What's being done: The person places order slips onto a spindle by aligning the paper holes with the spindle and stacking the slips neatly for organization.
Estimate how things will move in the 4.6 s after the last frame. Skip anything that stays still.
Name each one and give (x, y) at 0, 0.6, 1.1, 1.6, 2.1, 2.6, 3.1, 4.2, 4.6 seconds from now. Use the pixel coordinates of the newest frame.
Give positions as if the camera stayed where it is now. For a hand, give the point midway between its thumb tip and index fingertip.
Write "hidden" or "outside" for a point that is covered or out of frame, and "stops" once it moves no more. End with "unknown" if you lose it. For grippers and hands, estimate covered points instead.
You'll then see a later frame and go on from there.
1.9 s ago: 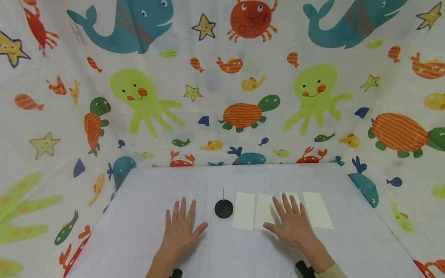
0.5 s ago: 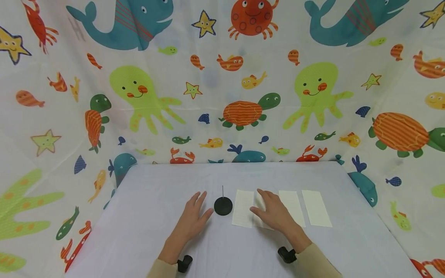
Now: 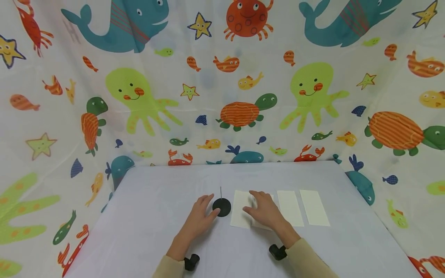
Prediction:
right hand: (243, 201) (240, 206) (240, 211) stops

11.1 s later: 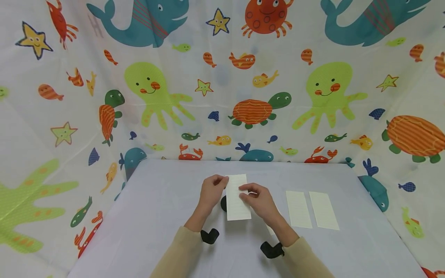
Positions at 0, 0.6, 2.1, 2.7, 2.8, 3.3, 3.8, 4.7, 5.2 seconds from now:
white paper order slip: (238, 197) (238, 197) (237, 202) (236, 210) (236, 211) (235, 215) stops
left hand: (224, 179) (224, 180) (224, 187) (223, 194) (223, 195) (223, 199) (222, 199) (226, 204) (226, 204)
right hand: (236, 192) (237, 193) (235, 200) (235, 208) (235, 210) (236, 216) (237, 217) (238, 219) (246, 217)

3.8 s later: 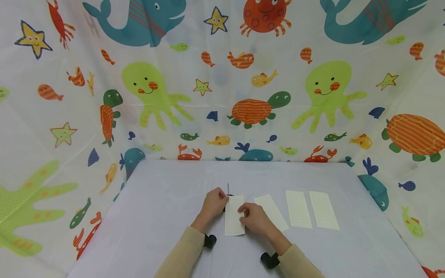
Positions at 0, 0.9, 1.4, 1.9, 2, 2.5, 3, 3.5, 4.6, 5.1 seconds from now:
white paper order slip: (272, 212) (272, 212) (272, 212) (272, 212) (272, 212) (266, 213) (262, 213) (261, 210) stops
right hand: (236, 217) (237, 219) (245, 217) (260, 212) (262, 211) (268, 214) (266, 214) (265, 213) (263, 208) (262, 208)

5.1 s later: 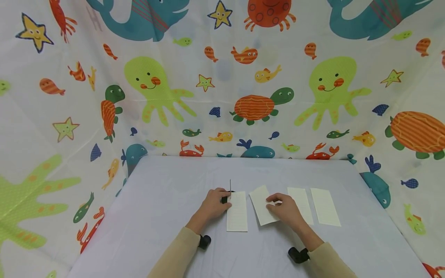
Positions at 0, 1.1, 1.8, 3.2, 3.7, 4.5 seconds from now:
white paper order slip: (264, 205) (255, 197) (250, 193) (240, 195) (240, 195) (239, 205)
left hand: (227, 200) (227, 200) (223, 188) (225, 176) (225, 176) (225, 188)
right hand: (264, 205) (254, 195) (249, 191) (240, 192) (239, 194) (240, 206)

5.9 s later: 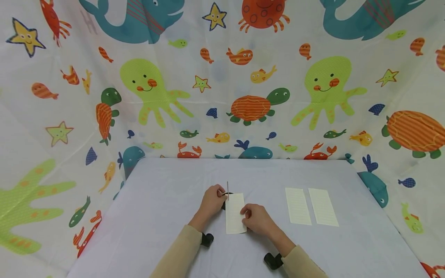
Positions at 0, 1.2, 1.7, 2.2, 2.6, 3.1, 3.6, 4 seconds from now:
right hand: (240, 220) (248, 218) (259, 215) (271, 209) (280, 206) (294, 202) (298, 206) (298, 207)

